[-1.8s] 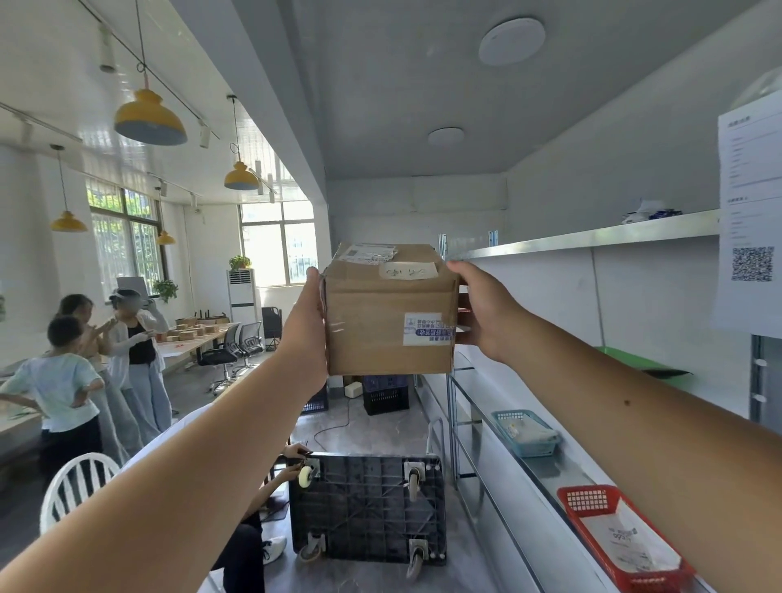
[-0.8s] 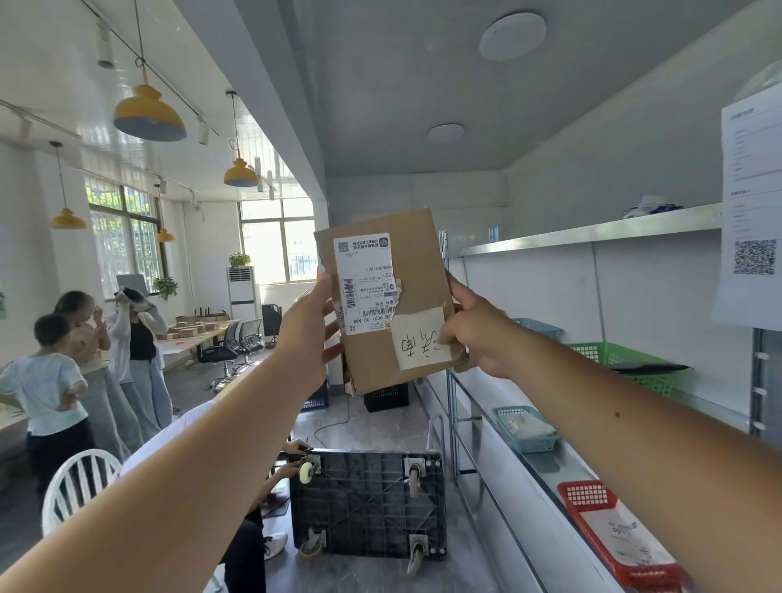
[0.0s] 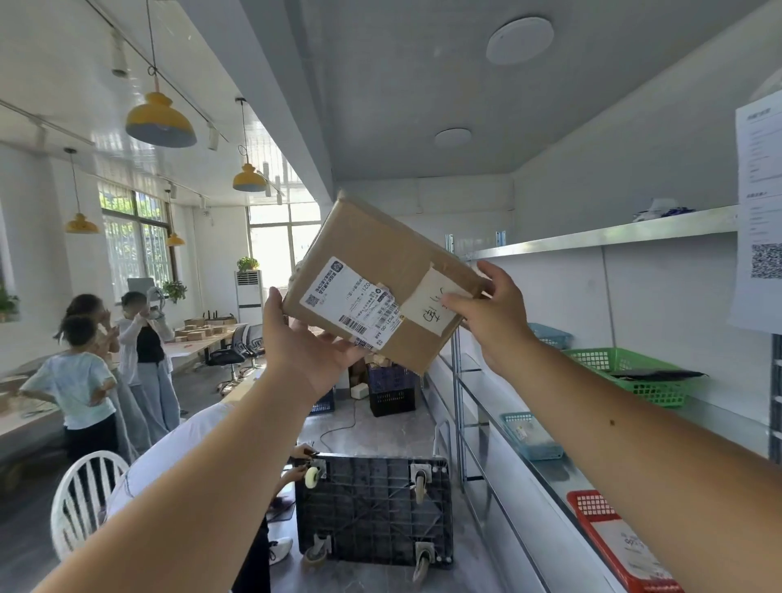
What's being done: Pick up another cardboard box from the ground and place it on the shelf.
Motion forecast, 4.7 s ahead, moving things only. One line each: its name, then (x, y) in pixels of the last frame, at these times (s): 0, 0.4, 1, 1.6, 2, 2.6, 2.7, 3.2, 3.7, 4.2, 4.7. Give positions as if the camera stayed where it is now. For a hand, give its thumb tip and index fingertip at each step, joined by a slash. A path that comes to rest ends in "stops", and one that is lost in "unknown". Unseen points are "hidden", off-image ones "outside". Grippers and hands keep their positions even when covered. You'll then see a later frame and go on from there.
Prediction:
cardboard box with handwritten note and shipping label: (385, 284) (385, 283) (402, 269) (407, 305) (418, 326) (402, 323) (404, 330) (471, 349) (709, 402) hidden hidden
left hand: (285, 288)/(334, 291) (304, 312)/(349, 301) (334, 327)/(339, 311) (349, 364)/(326, 317) (344, 377)/(348, 362) (337, 302)/(379, 321) (335, 300)/(376, 319) (399, 316)/(456, 333) (586, 327)/(670, 354) unknown
right hand: (440, 302)/(467, 264) (435, 289)/(442, 287) (452, 285)/(454, 278) (457, 278)/(452, 282) (458, 296)/(435, 306) (462, 280)/(436, 299) (459, 283)/(437, 304) (536, 303)/(501, 323) outside/(772, 380) unknown

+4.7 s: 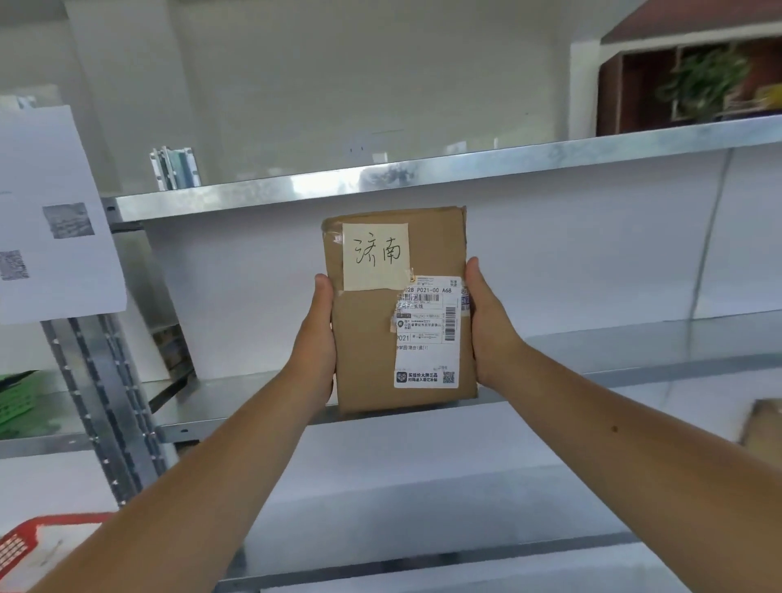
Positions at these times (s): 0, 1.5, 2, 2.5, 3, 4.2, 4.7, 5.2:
cardboard box with handwritten note and shipping label: (401, 311) (572, 337) (720, 353) outside outside outside outside outside
left hand: (321, 275)/(368, 284) (478, 283)/(524, 300) (603, 287)/(625, 305) outside/(781, 309) outside outside outside outside
right hand: (473, 262)/(423, 287) (704, 292)/(608, 319) outside/(770, 335) outside outside outside outside outside

